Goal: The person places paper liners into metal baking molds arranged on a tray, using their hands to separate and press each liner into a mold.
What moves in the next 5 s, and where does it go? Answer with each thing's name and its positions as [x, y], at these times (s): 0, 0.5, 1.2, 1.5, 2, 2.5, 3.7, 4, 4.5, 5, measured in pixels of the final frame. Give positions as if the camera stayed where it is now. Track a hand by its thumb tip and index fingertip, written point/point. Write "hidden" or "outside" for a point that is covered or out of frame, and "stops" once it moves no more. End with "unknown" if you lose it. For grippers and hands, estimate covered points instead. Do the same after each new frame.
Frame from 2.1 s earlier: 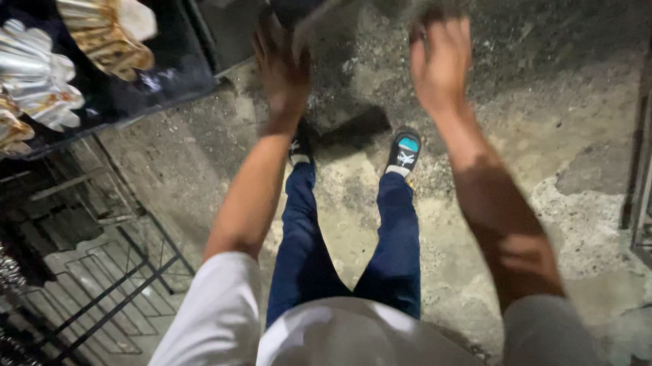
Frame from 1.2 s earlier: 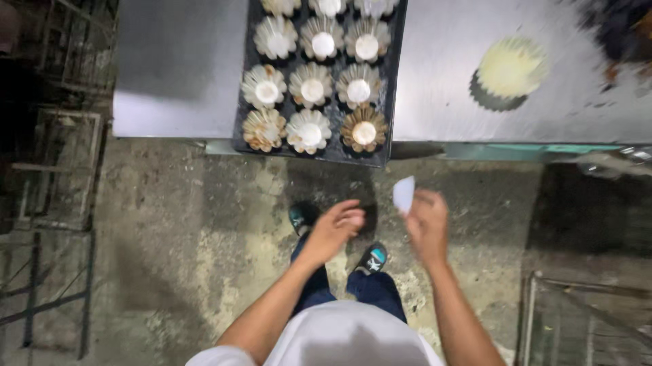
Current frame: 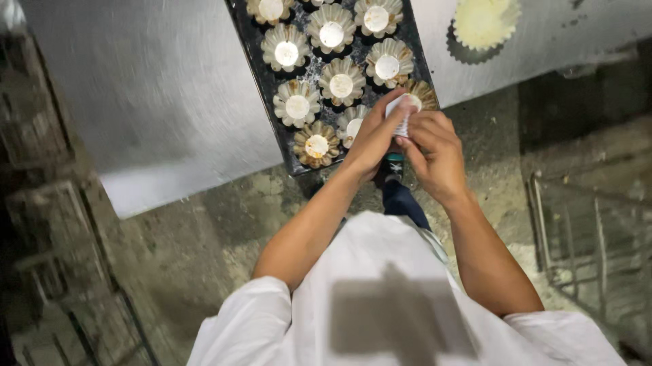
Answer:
stack of white paper liners: [399, 114] [394, 83] [438, 75] [392, 82] [311, 142] [365, 111] [400, 79] [430, 69] [295, 188] [281, 181]
white paper liner: hidden hidden [456, 18] [469, 25] [427, 94] [364, 113] stops
white paper liner: hidden hidden hidden hidden hidden hidden [491, 20] [456, 2] [330, 122] [331, 119]
left hand: [399, 103]/[400, 94] [392, 64]/[399, 67] [442, 56]/[429, 42] [399, 63]/[404, 60] [313, 129]/[306, 104] [365, 97]/[370, 84] [411, 54]/[402, 55] [438, 50]/[422, 34] [303, 179]/[294, 149] [283, 170]/[285, 149]
right hand: [403, 139]/[404, 132] [402, 107]/[412, 100] [466, 40]/[452, 29] [476, 39]/[473, 32] [443, 108]/[429, 105] [410, 130]/[403, 108] [503, 25]/[501, 29] [467, 22]/[450, 13] [348, 128]/[335, 132] [352, 129]/[338, 131]

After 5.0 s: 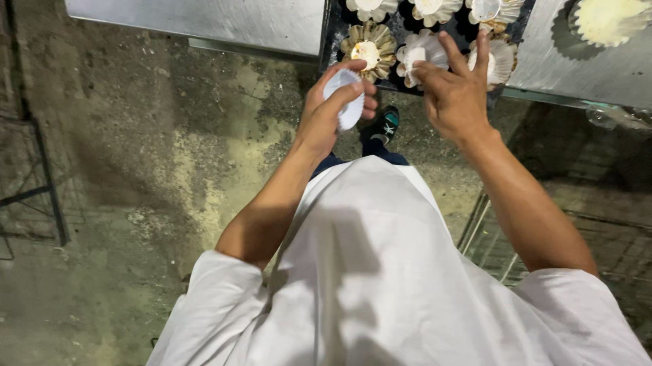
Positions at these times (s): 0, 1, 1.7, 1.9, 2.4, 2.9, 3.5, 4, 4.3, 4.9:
stack of white paper liners: [344, 99] [497, 72] [533, 54] [514, 52] [528, 48] [382, 95] [371, 84] [517, 55] [534, 50] [500, 46]
white paper liner: [423, 58] [400, 72] stops
white paper liner: hidden hidden [561, 75] [569, 65] [597, 6] [453, 2] stops
left hand: [359, 88]/[365, 64] [515, 46]/[513, 46] [552, 39]/[539, 42] [549, 26]/[533, 33] [566, 30]/[538, 10] [405, 88]/[396, 53] [390, 75]/[388, 52] [540, 48]/[535, 39] [555, 36]/[544, 34] [533, 32]/[511, 13]
right hand: [433, 81]/[417, 75] [614, 212]/[634, 186] [532, 91]/[545, 77] [583, 84]/[573, 83] [576, 27]/[575, 8] [452, 21]/[442, 19] [488, 38]/[485, 30] [504, 95]/[514, 77] [528, 92]/[531, 79] [578, 20]/[578, 2]

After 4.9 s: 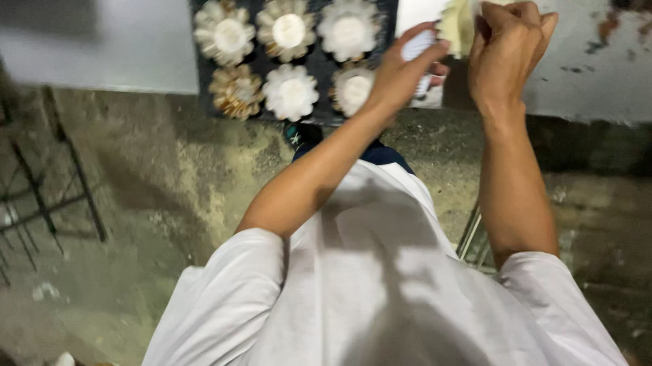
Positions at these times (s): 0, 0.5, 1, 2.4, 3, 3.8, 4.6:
stack of white paper liners: [420, 59] [310, 94] [225, 117] [416, 60] [254, 123] [205, 127] [286, 79]
white paper liner: [479, 12] [350, 8] [298, 8] [297, 30] stops
white paper liner: hidden hidden hidden [489, 16] [294, 50] [256, 67] [247, 92]
left hand: [441, 45]/[430, 25] [332, 100]/[321, 68] [241, 114]/[233, 93] [432, 40]/[428, 24] [271, 115]/[273, 93] [213, 114]/[215, 100] [304, 73]/[308, 59]
right hand: [488, 29]/[483, 11] [357, 30]/[339, 20] [319, 20]/[300, 20] [488, 24]/[492, 13] [312, 68]/[295, 70] [272, 100]/[265, 85] [294, 122]/[288, 107]

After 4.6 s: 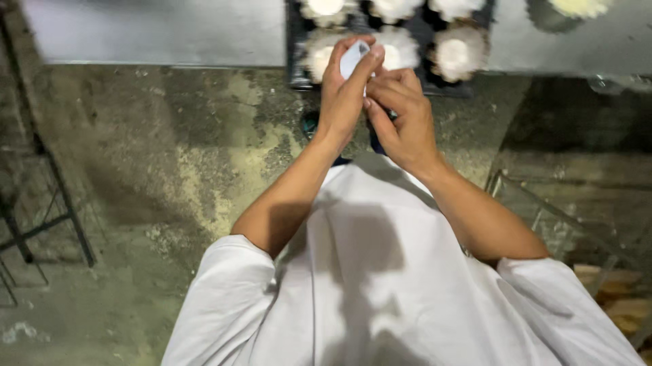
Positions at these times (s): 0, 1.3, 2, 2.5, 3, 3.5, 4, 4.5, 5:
stack of white paper liners: [356, 63] [400, 50] [251, 98] [321, 62] [428, 46] [469, 39] [392, 57] [322, 85] [421, 26]
white paper liner: hidden outside [308, 1] [308, 31] stops
white paper liner: hidden hidden hidden hidden [457, 61] [525, 2] outside outside outside
left hand: [375, 55]/[372, 44] [427, 53]/[406, 10] [261, 84]/[256, 66] [329, 42]/[338, 28] [449, 22]/[446, 21] [498, 24]/[480, 4] [420, 60]/[409, 26] [343, 81]/[339, 54] [433, 6]/outside
right hand: [366, 106]/[361, 91] [470, 10]/[467, 1] [333, 8]/[314, 15] [326, 102]/[325, 85] [456, 86]/[466, 81] [528, 15]/[525, 0] outside outside [420, 66]/[418, 57]

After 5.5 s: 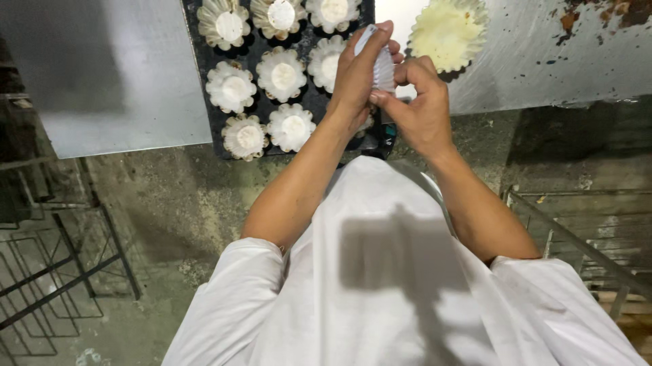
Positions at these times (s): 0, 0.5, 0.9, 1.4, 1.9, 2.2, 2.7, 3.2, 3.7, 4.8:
stack of white paper liners: [377, 59] [386, 61] [393, 65] [240, 129] [237, 119] [228, 117] [219, 117] [210, 118] [209, 120] [304, 83]
white paper liner: hidden [454, 18] [424, 25] [268, 18] [280, 16] [271, 15] [276, 14] [284, 14] [295, 13] [304, 23]
left hand: [385, 32]/[390, 28] [401, 38]/[396, 36] [406, 40]/[406, 34] [242, 112]/[249, 91] [239, 103]/[246, 82] [225, 97]/[234, 77] [214, 97]/[222, 78] [204, 101]/[212, 79] [204, 103]/[214, 82] [286, 60]/[307, 51]
right hand: [377, 96]/[394, 88] [449, 37]/[444, 33] [426, 34]/[418, 22] [297, 21]/[282, 24] [309, 26]/[295, 28] [313, 39]/[290, 24] [302, 28]/[286, 13] [315, 29]/[293, 4] [323, 21]/[315, 20] [332, 60]/[346, 63]

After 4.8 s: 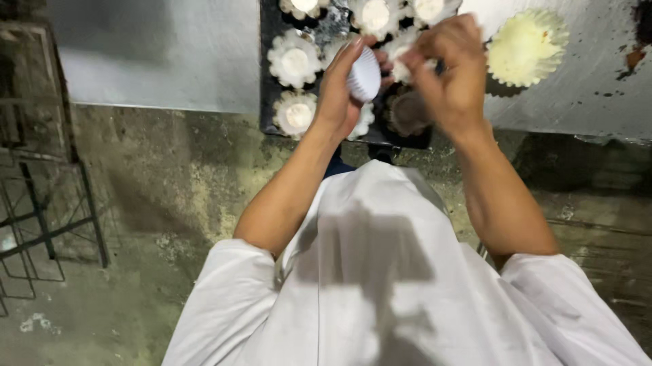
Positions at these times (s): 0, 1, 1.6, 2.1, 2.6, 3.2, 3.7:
stack of white paper liners: [364, 74] [455, 68] [351, 81] [246, 110] [310, 74] [430, 71] [453, 77]
white paper liner: hidden [543, 32] hidden hidden [304, 2] stops
left hand: [355, 47]/[373, 42] [480, 50]/[468, 39] [368, 70]/[367, 43] [252, 93]/[253, 74] [309, 51]/[326, 41] [436, 51]/[437, 45] [466, 52]/[463, 54]
right hand: [406, 57]/[420, 63] [537, 46]/[539, 31] [396, 10]/outside outside/[302, 1] [308, 113]/[305, 98] [426, 109]/[427, 103] [450, 107]/[466, 109]

